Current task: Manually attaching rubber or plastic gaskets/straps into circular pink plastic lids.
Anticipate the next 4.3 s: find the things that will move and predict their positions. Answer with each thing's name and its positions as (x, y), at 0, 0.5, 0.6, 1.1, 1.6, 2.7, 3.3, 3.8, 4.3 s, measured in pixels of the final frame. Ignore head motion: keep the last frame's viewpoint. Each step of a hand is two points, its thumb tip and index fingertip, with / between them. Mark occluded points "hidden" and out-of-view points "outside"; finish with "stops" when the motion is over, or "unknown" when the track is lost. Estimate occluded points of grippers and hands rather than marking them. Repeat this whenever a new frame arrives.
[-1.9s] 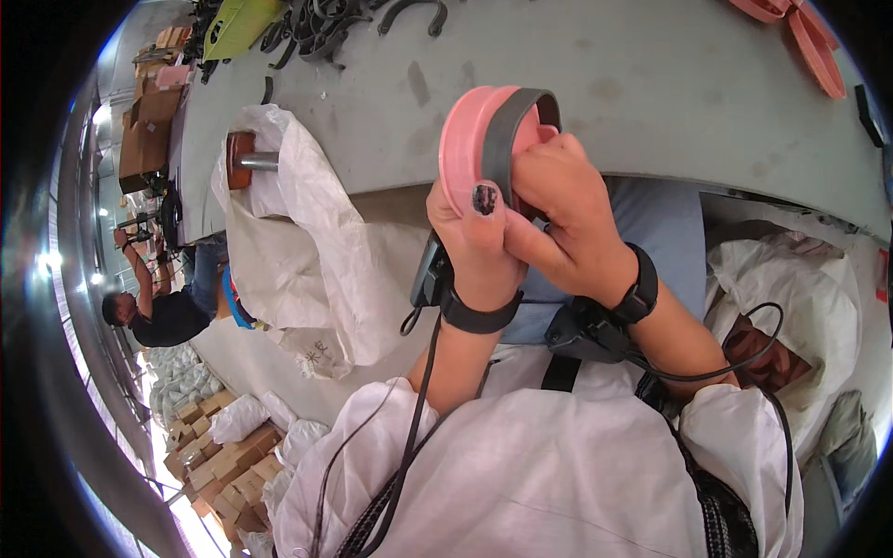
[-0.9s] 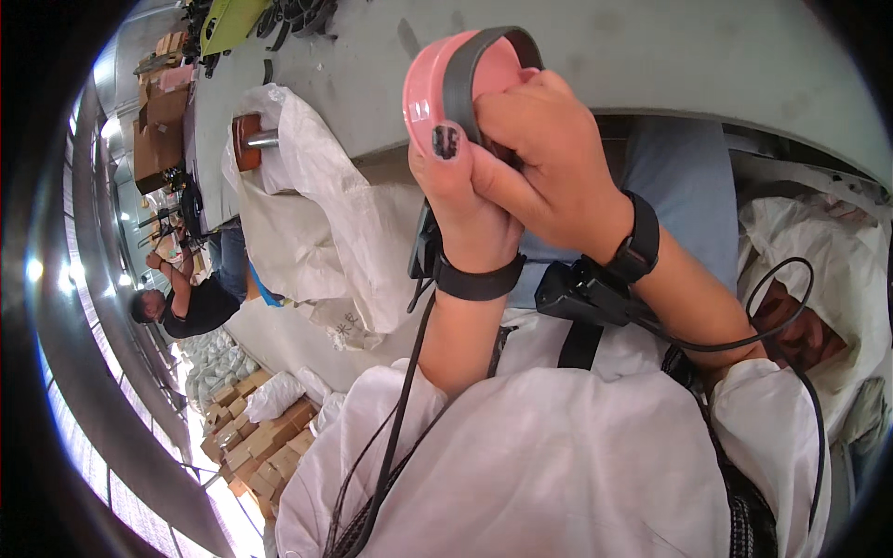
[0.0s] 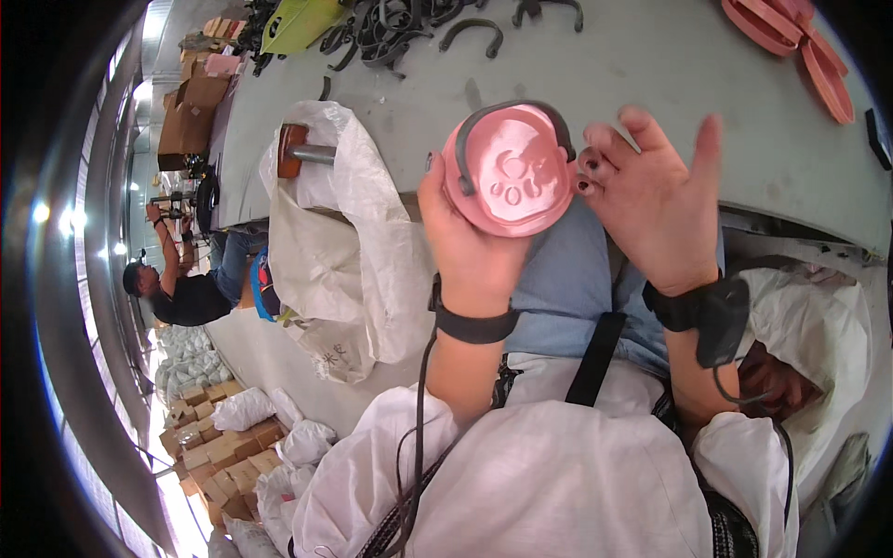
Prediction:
pink lid with gray handle: (511, 169) (480, 188) (496, 191) (565, 206) (528, 217) (419, 170) (392, 239) (356, 261) (356, 261)
curved gray plastic handle: (527, 11) (527, 11) (527, 11) (527, 11) (527, 11) (527, 11) outside (569, 18) (582, 20)
left hand: (418, 161)/(475, 119) (426, 176)/(438, 147) (406, 184)/(445, 151) (476, 166)/(532, 141) (445, 179)/(506, 153) (404, 199)/(387, 169) (399, 257)/(386, 257) unknown
right hand: (706, 117)/(620, 147) (747, 180)/(695, 299) (740, 186)/(684, 278) (563, 221)/(573, 143) (510, 258)/(512, 169) (590, 82)/(589, 77) (573, 6)/outside (568, 4)/(583, 8) (579, 10)/(587, 15)

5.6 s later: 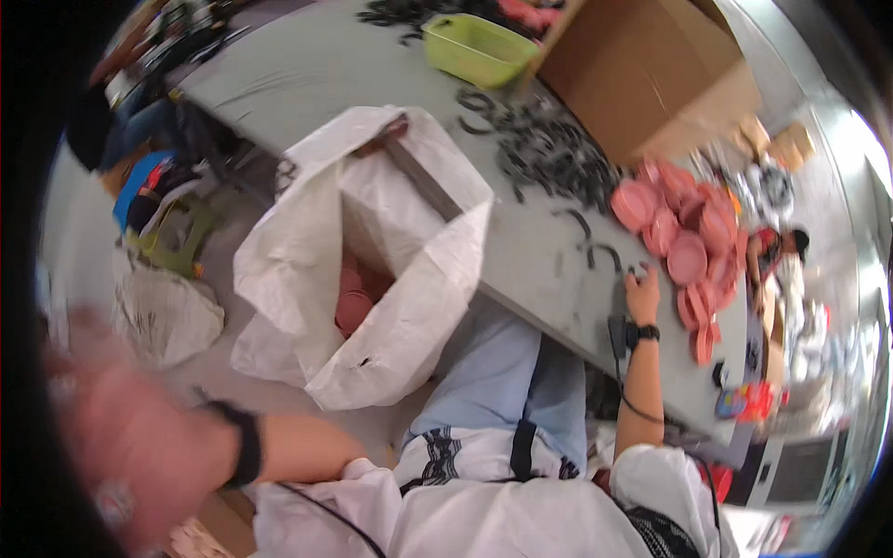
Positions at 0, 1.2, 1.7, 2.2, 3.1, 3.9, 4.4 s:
round pink plastic lid: (633, 202) (622, 206) (625, 229) (659, 295) (671, 353) (632, 365) (625, 392)
curved gray plastic handle: (639, 271) (645, 282) (662, 285) (662, 303) hidden (660, 378) (656, 393)
round pink plastic lid: (627, 218) (635, 233) (639, 258) stops
right hand: (633, 273)/(640, 266) (635, 272)/(622, 283) (640, 291)/(636, 296) (634, 331)/(639, 327) (644, 401)/(655, 377) (636, 382)/(651, 369) (628, 383)/(641, 363)

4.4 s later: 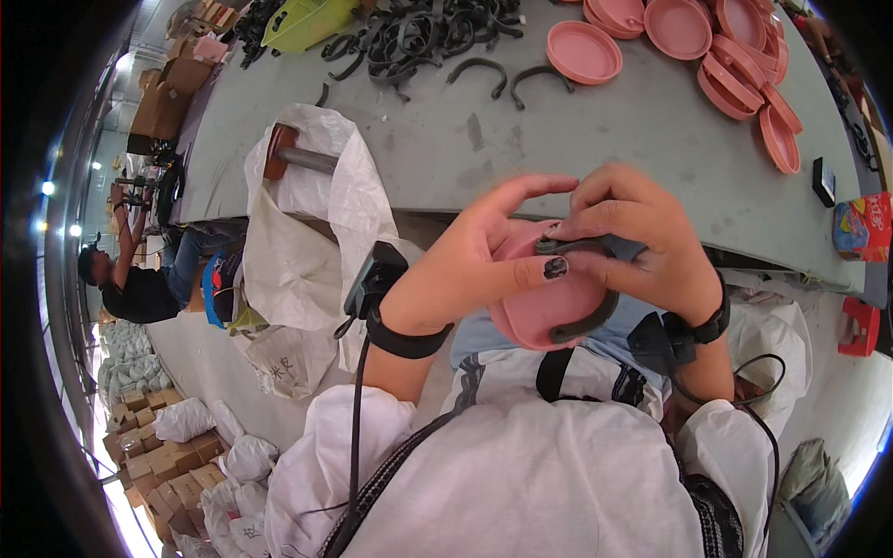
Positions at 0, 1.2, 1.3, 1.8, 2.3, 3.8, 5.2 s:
round pink plastic lid: (547, 290) (544, 319) (543, 322) (571, 335) (576, 333) (540, 264) (549, 301)
curved gray plastic handle: (611, 279) (619, 337) (619, 341) (647, 369) (653, 359) (614, 253) (593, 353)
left hand: (562, 265)/(568, 180) (531, 274)/(561, 233) (526, 279)/(557, 238) (556, 289)/(593, 247) (572, 292)/(593, 247) (486, 204)/(523, 177) (582, 399)/(561, 292)
right hand: (572, 266)/(567, 227) (572, 282)/(601, 258) (577, 290)/(611, 263) (616, 304)/(654, 277) (613, 305)/(653, 275) (581, 351)/(603, 290) (568, 381)/(600, 345)

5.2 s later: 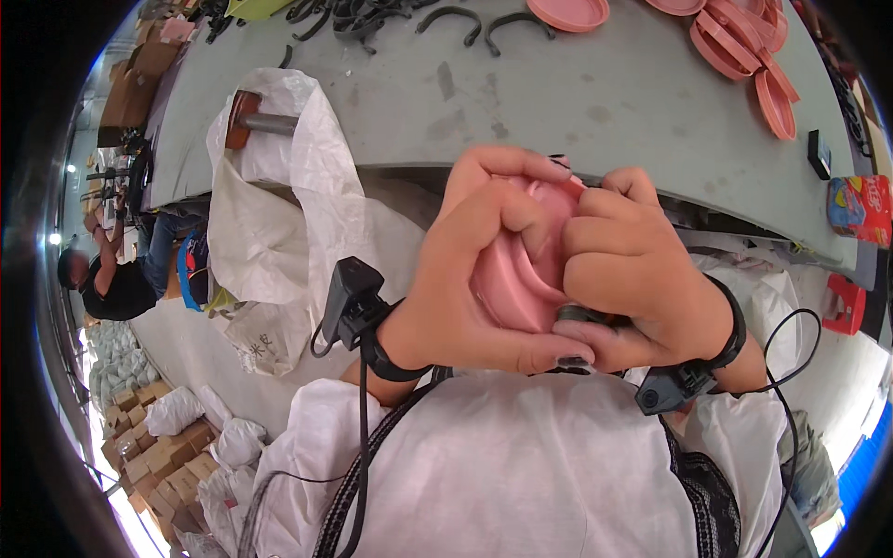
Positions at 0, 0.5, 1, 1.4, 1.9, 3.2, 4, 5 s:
round pink plastic lid: (530, 254) (491, 137) (454, 111) (459, 98) (462, 100) (465, 121) (449, 119) (460, 117)
curved gray plastic handle: (583, 315) (560, 105) (486, 102) (487, 95) (474, 100) (465, 103) (421, 121) (454, 147)
left hand: (572, 369)/(545, 242) (544, 182)/(461, 133) (485, 141)/(446, 130) (497, 113)/(456, 73) (485, 107)/(474, 81) (492, 100)/(476, 86) (424, 117)/(417, 112) (476, 144)/(453, 97)
right hand: (556, 347)/(592, 306) (685, 146)/(671, 157) (586, 48)/(589, 11) (583, 43)/(591, 26) (567, 27)/(582, 2) (486, 100)/(473, 79) (475, 99)/(466, 80) unknown

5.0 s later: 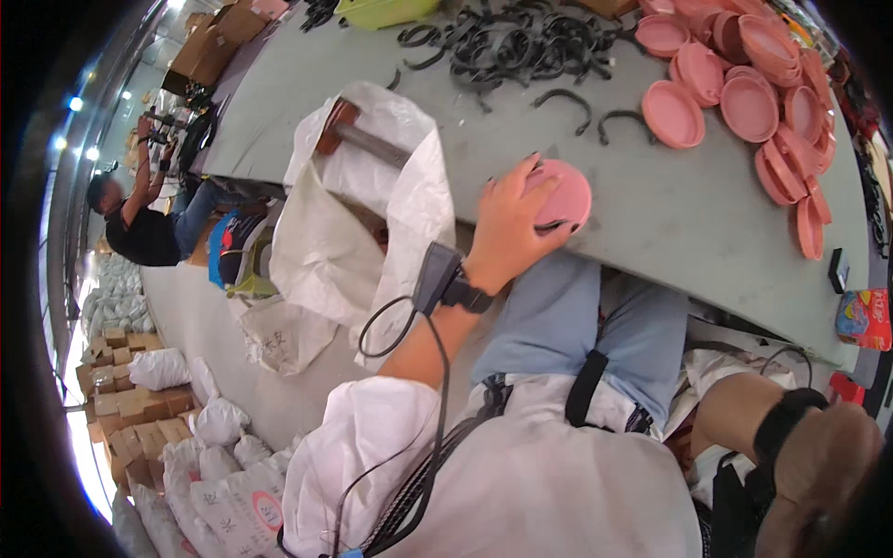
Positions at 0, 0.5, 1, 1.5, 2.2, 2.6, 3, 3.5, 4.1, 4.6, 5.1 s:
round pink plastic lid: (555, 198) (565, 193) (563, 193) (549, 200) (549, 200) (549, 200) (549, 200) (547, 199) (363, 240) hidden hidden
curved gray plastic handle: (547, 226) (555, 221) (554, 220) (517, 207) (517, 207) (517, 207) (517, 207) (541, 225) (372, 236) hidden hidden
round pink plastic lid: (673, 114) (673, 114) (673, 114) (673, 114) (673, 114) (673, 114) (673, 114) (666, 111) (694, 107) (627, 198) (624, 196)
curved gray plastic handle: (621, 113) (621, 113) (621, 113) (621, 113) (621, 113) (621, 113) (621, 113) (621, 113) (621, 113) (629, 121) (680, 110)
left hand: (564, 227)/(555, 179) (572, 223)/(563, 178) (577, 224)/(567, 176) outside/(742, 521) outside outside (498, 403)/(535, 376) (565, 232)/(552, 180) (358, 241)/(325, 225) (639, 233)/(641, 183) (631, 228)/(615, 175)
right hand: (776, 552)/outside (675, 528)/(666, 529) (750, 457)/(752, 470) (701, 206)/(702, 211) (690, 209)/(692, 212) (690, 207)/(693, 210) (698, 213)/(701, 216) (655, 131)/(675, 91) (702, 108)/(702, 111) (639, 144)/(640, 137) (681, 115)/(686, 111)

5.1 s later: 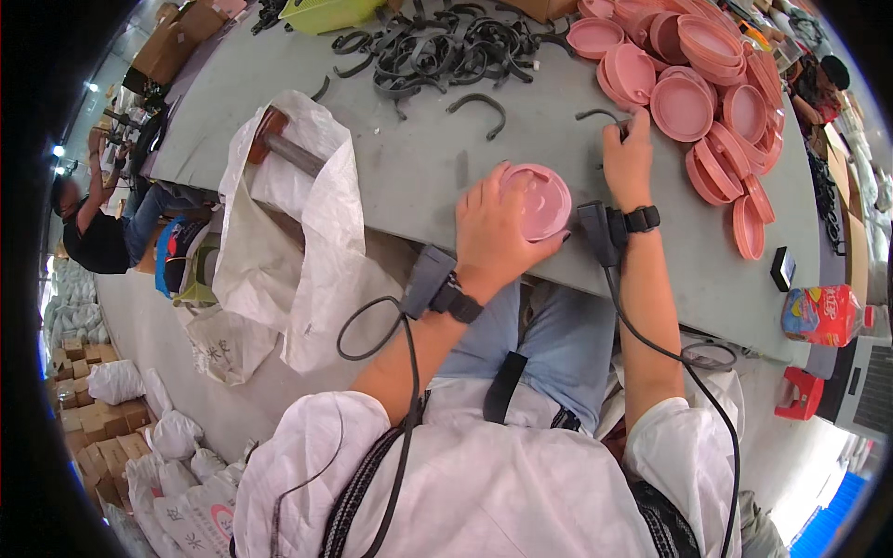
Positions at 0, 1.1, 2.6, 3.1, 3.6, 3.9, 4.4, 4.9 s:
round pink plastic lid: (534, 202) (531, 200) (533, 201) (533, 198) (531, 198) (531, 199) (530, 196) (550, 193)
curved gray plastic handle: (603, 113) (548, 187) (542, 185) (548, 184) (547, 186) (552, 187) (548, 182) (547, 164)
left hand: (547, 233)/(529, 181) (519, 238)/(521, 215) (530, 247)/(515, 203) (524, 241)/(517, 198) (523, 240)/(515, 198) (518, 241)/(517, 202) (493, 219)/(509, 199) (518, 207)/(506, 199)
right hand: (607, 119)/(613, 115) (557, 242)/(554, 228) (526, 234)/(537, 218) (525, 228)/(540, 220) (526, 239)/(535, 217) (526, 234)/(546, 222) (523, 238)/(538, 222) (540, 231)/(579, 159)

